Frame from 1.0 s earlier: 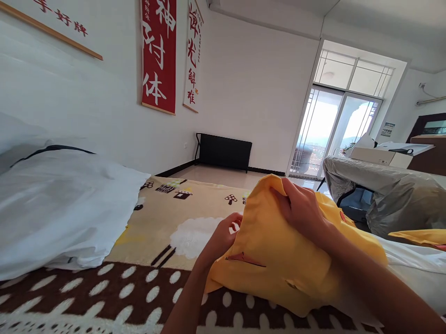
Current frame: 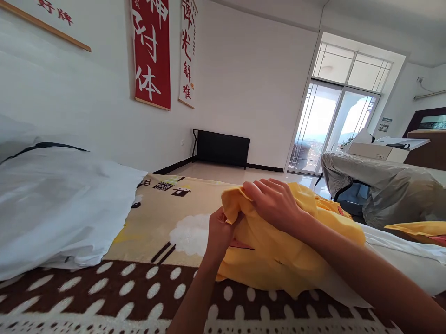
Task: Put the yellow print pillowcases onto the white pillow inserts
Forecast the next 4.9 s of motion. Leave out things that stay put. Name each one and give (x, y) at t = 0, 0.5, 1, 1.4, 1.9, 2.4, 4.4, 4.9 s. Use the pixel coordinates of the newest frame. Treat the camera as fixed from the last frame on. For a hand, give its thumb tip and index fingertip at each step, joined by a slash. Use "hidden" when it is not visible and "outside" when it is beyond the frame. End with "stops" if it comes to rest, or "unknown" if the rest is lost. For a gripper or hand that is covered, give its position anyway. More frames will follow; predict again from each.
yellow rabbit-print pillowcase: (282, 241) (281, 247) (284, 249) (287, 252) (279, 245) (277, 242) (268, 229) (271, 234)
white pillow insert: (390, 264) (390, 264) (390, 264) (390, 264) (390, 264) (390, 264) (373, 247) (402, 258)
left hand: (246, 213)/(241, 213) (234, 209)/(224, 197) (238, 214)/(233, 209) (244, 217)/(234, 217) (230, 208)/(221, 209) (227, 202)/(213, 204) (227, 201)/(212, 202) (212, 214)/(192, 211)
right hand: (249, 192)/(249, 198) (250, 199)/(247, 208) (250, 207)/(252, 215) (258, 209)/(257, 219) (290, 204)/(290, 211) (310, 207)/(315, 210) (351, 203)/(349, 203) (380, 205)/(371, 197)

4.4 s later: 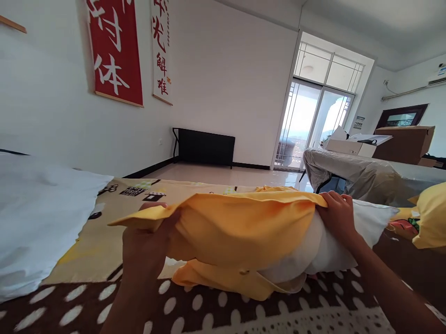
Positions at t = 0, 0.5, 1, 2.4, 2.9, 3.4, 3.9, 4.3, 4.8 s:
yellow rabbit-print pillowcase: (233, 234) (232, 241) (206, 209) (193, 286) (205, 281) (206, 294) (213, 303) (201, 293) (206, 289)
white pillow insert: (324, 246) (348, 260) outside (308, 238) (307, 242) (306, 248) (304, 254) stops
left hand: (182, 209)/(166, 212) (158, 227)/(131, 226) (108, 101)/(66, 96) (315, 294)/(309, 278) (297, 264)/(295, 261) (283, 249)/(275, 251) (266, 269)/(257, 257) (253, 249)/(249, 257) (242, 251)/(243, 239)
right hand: (319, 200)/(317, 200) (342, 200)/(335, 193) (350, 172)/(354, 180) (271, 241)/(267, 246) unknown

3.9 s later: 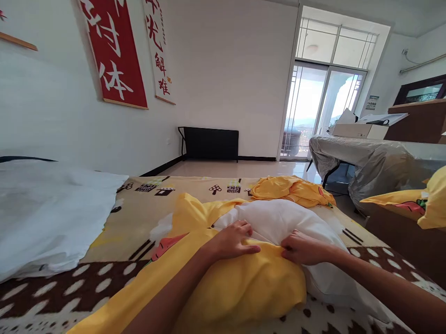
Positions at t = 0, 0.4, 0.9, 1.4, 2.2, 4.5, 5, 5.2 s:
yellow rabbit-print pillowcase: (213, 276) (203, 269) (208, 267) (208, 257) (209, 231) (218, 230) (215, 238) (227, 216)
white pillow insert: (289, 232) (289, 232) (289, 232) (292, 239) (301, 232) hidden (299, 293) (288, 274)
left hand: (260, 249)/(253, 239) (250, 232)/(247, 240) (240, 235)/(242, 225) (237, 233)/(238, 234) (248, 200)/(248, 201) unknown
right hand: (283, 252)/(292, 259) (259, 243)/(260, 247) (254, 204)/(253, 200) (251, 225)/(249, 222) (251, 226)/(249, 227) (275, 203)/(265, 190) (270, 234)/(268, 230) (269, 212)/(270, 213)

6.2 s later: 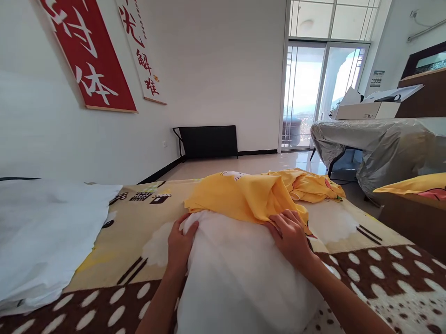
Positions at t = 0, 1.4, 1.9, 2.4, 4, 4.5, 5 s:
yellow rabbit-print pillowcase: (240, 197) (226, 219) (218, 234) (225, 258) (232, 241) (227, 227) (221, 232)
white pillow insert: (247, 274) (252, 283) (252, 283) (252, 283) (277, 287) (256, 286) (256, 286)
left hand: (200, 222)/(191, 215) (171, 250)/(168, 261) unknown
right hand: (268, 222)/(268, 225) (275, 224)/(269, 214) (318, 209)/(315, 207) (360, 249)/(343, 246) (254, 204)/(254, 189) unknown

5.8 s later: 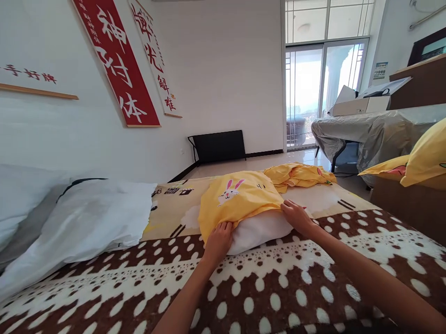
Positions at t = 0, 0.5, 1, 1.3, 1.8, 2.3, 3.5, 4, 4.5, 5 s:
yellow rabbit-print pillowcase: (240, 199) (241, 203) (239, 204) (238, 209) (240, 211) (242, 219) (238, 214) (231, 195) (234, 194) (232, 190)
left hand: (229, 232)/(233, 227) (234, 238)/(236, 242) (233, 233)/(234, 233) (222, 248)/(223, 248) (220, 243)/(215, 254) (227, 262)/(228, 275) (206, 262)/(202, 271) (197, 178)/(195, 184) (203, 195)/(202, 200) (233, 189)/(234, 186)
right hand: (285, 210)/(281, 213) (283, 233)/(274, 214) (279, 221)/(281, 215) (282, 224)/(286, 224) (300, 218)/(289, 212) (299, 243)/(285, 239) (292, 226)/(298, 232) (277, 178)/(277, 179) (267, 186)/(268, 188) (241, 189)/(238, 184)

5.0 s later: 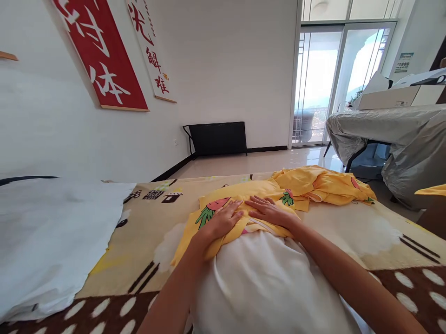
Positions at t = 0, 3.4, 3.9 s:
white pillow insert: (261, 286) (257, 273) (256, 275)
left hand: (240, 212)/(240, 202) (262, 244)/(261, 254) (237, 218)/(235, 229)
right hand: (251, 211)/(247, 201) (257, 310)/(246, 295) (315, 329)/(321, 327)

